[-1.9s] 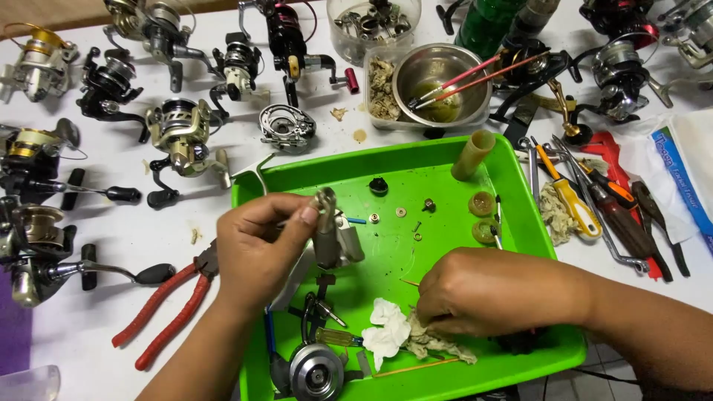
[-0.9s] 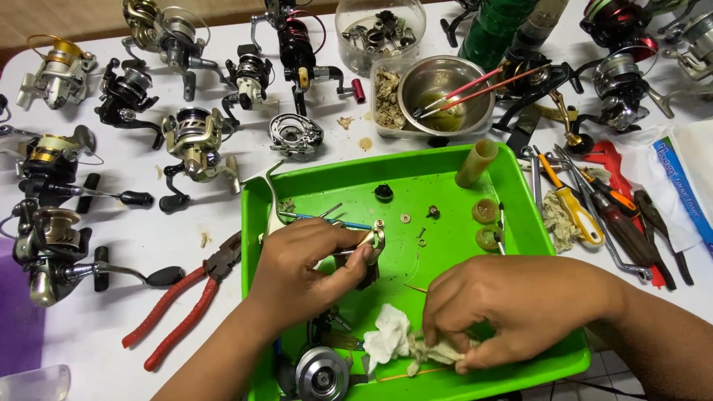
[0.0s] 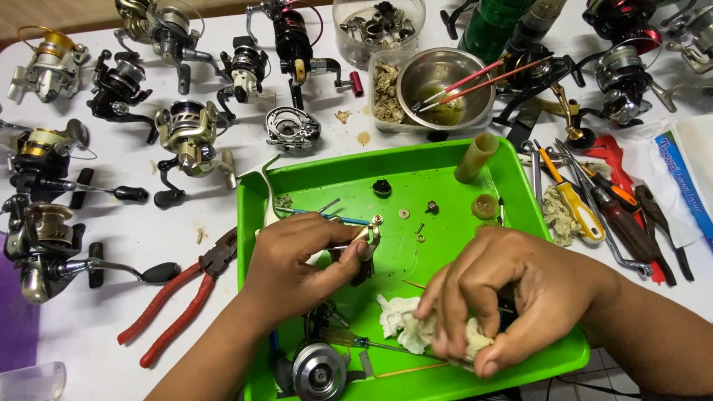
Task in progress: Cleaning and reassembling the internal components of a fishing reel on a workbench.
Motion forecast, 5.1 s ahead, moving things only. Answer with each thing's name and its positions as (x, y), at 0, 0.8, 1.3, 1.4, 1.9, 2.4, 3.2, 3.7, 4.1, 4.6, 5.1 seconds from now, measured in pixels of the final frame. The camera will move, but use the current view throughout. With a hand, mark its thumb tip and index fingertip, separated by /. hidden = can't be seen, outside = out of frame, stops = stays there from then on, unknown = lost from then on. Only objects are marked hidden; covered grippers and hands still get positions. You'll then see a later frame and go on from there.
silver reel rotor with bail arm: (359, 256) (359, 260) (363, 268) (366, 268) (368, 273) (366, 276) (358, 289) (364, 288) (363, 284) (359, 291) (350, 268)
dirty beige rag: (451, 334) (450, 275) (441, 263) (440, 255) (412, 239) (391, 258) (421, 211) (411, 243) (415, 227) (420, 207) (440, 258)
left hand: (365, 246)/(358, 243) (365, 250)/(363, 243) (372, 263)/(367, 255) (371, 262)/(369, 254) (374, 269)/(371, 263) (373, 270)/(370, 262) (375, 276)/(370, 275) (374, 274)/(371, 272) (376, 271)/(371, 270) (371, 272)/(369, 273) (341, 232)/(351, 240)
right hand: (479, 379)/(502, 329) (440, 254)/(409, 250) (448, 248)/(444, 244) (441, 242)/(426, 244) (414, 256)/(392, 254) (393, 265)/(388, 259) (410, 287)/(378, 273) (417, 251)/(391, 230) (415, 253)/(400, 239) (409, 271)/(376, 255) (407, 236)/(392, 209)

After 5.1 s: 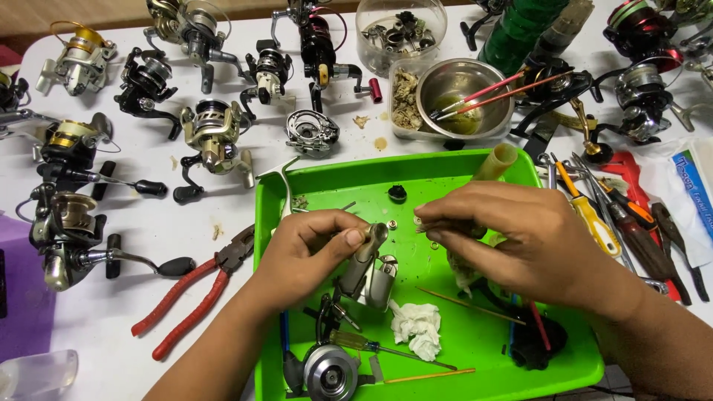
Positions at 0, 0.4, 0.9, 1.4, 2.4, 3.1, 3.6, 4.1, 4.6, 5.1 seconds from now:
silver reel rotor with bail arm: (369, 271) (356, 252) (329, 226) (317, 216) (358, 240) (370, 241) stops
dirty beige rag: (460, 265) (461, 304) (463, 349) stops
small metal line roller: (392, 224) (392, 224) (392, 224) (392, 224) (408, 199) (400, 217) (396, 218) (393, 219) stops
left hand: (362, 235)/(370, 244) (341, 218)/(348, 233) (290, 182)/(311, 181) (270, 175)/(294, 170) (346, 215)/(357, 214) (368, 231)/(368, 228) stops
right hand: (431, 242)/(417, 214) (412, 323)/(414, 311) (410, 229)/(403, 218) (407, 231)/(395, 212) (413, 212)/(401, 194) (406, 223)/(396, 212) (396, 224)/(389, 210) (393, 227)/(391, 210) (394, 233)/(391, 212) (394, 233)/(391, 217)

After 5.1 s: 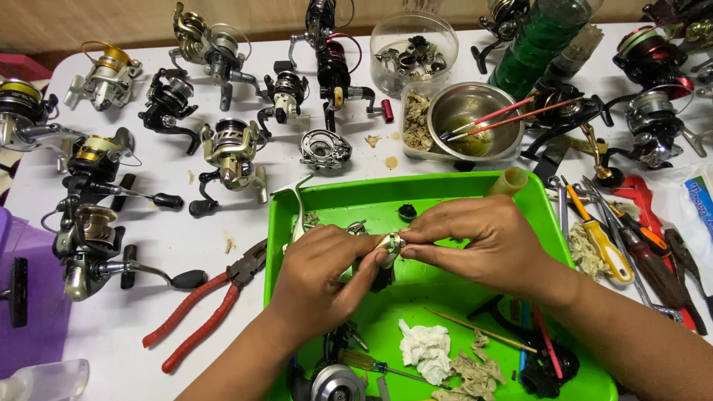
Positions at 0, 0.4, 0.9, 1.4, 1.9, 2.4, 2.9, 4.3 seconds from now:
silver reel rotor with bail arm: (383, 264) (383, 265) (383, 267) (386, 277) (389, 283) (380, 265) (364, 251) (362, 243)
crumpled white tissue: (426, 349) (426, 349) (426, 349) (426, 349) (426, 349) (426, 349) (431, 358) (422, 365)
small metal line roller: (401, 243) (401, 242) (400, 243) (407, 259) (408, 263) hidden hidden hidden
left hand: (381, 254)/(381, 247) (382, 254)/(382, 246) (381, 254)/(385, 246) (383, 263)/(389, 258) (389, 265)/(393, 266) (368, 245)/(374, 250) (339, 226)/(346, 225) (336, 220)/(345, 219)
right hand: (405, 255)/(403, 240) (404, 256)/(402, 242) (406, 260)/(400, 242) (415, 267)/(393, 244) (411, 268)/(394, 251) (444, 233)/(431, 214) (437, 356)/(459, 356) (433, 373)/(423, 366)

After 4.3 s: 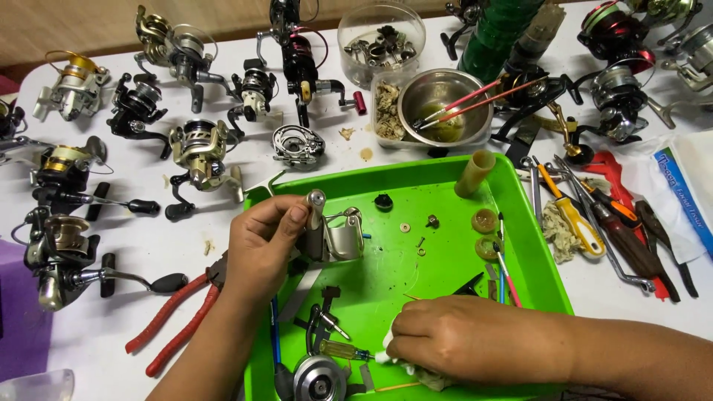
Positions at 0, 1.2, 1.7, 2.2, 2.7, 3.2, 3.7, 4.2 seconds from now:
silver reel rotor with bail arm: (332, 234) (326, 232) (335, 235) (337, 235) (342, 241) (384, 227) (382, 210) (384, 215)
crumpled white tissue: (392, 348) (388, 365) stops
small screw: (421, 242) (421, 242) hidden hidden hidden (436, 187) (414, 182) (404, 189)
left hand: (304, 212)/(315, 211) (294, 211)/(304, 207) (308, 212)/(322, 207) (312, 213)/(325, 212) (324, 220)/(335, 217) (382, 204)/(388, 206) (377, 199)/(377, 187) (379, 204)/(378, 193)
right hand: (409, 355)/(399, 349) (446, 237)/(429, 228) (429, 238)/(426, 239) (433, 240)/(430, 230) (433, 236)/(433, 231) (447, 187)/(445, 184) (421, 188)/(420, 169) (412, 198)/(410, 168)

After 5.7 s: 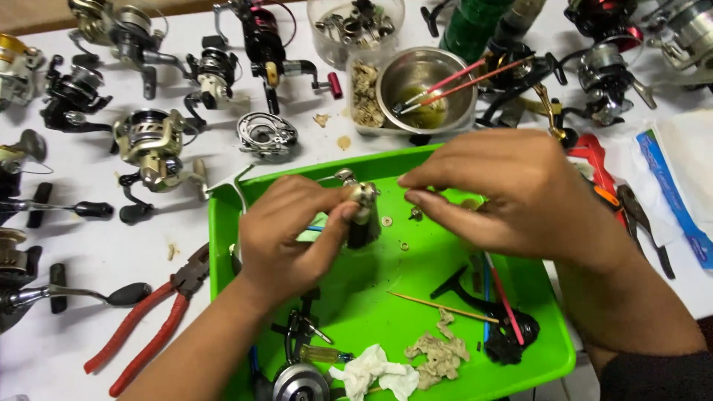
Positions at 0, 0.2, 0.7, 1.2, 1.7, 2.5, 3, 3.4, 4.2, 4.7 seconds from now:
silver reel rotor with bail arm: (362, 217) (353, 212) (340, 201) (327, 195) (326, 194) (333, 197) (335, 203) stops
yellow-handled screwdriver: (559, 203) (559, 203) (559, 203) (559, 203) (563, 195) (621, 101) (493, 162) (482, 162) (468, 164) (466, 166)
left hand: (355, 206)/(354, 197) (336, 191)/(339, 191) (315, 179)/(322, 181) (297, 174)/(301, 178) (300, 174)/(305, 175) (311, 178)/(316, 180) (322, 184)/(323, 179) (322, 185)/(327, 182) stops
right hand: (406, 199)/(405, 188) (441, 212)/(450, 210) (537, 212)/(516, 191) (702, 138)/(648, 149) (561, 212)/(575, 222) (629, 121)/(613, 89) (516, 171)/(503, 138) (502, 171)/(491, 142) (496, 171)/(479, 144) (494, 173)/(479, 146)

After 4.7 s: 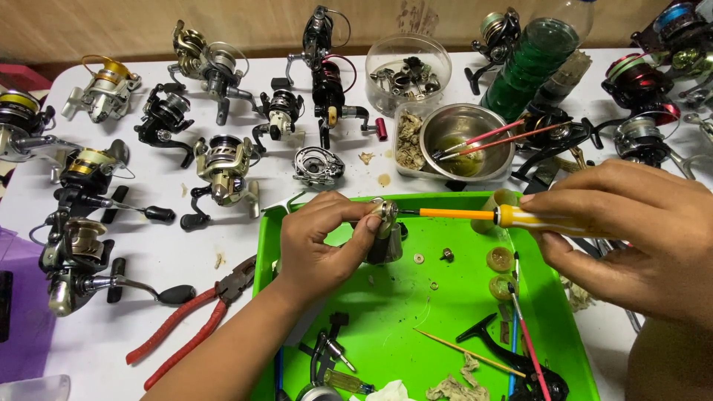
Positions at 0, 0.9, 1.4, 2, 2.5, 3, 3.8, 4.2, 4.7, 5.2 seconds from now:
left hand: (376, 217)/(378, 219) (384, 223)/(383, 222) (384, 224)/(381, 222) (386, 225)/(383, 224) (386, 224)/(383, 226) (386, 226)/(381, 230) (391, 228)/(384, 230) (391, 229)/(384, 230) (391, 231)/(386, 234) (385, 227)/(383, 227)
right hand: (533, 225)/(521, 200) (531, 240)/(536, 215) (527, 246)/(526, 206) (536, 253)/(536, 199) (535, 238)/(536, 205) (533, 237)/(533, 199) (532, 240)/(529, 202) (529, 245)/(534, 205) (538, 226)/(528, 206) (548, 227)/(533, 186)

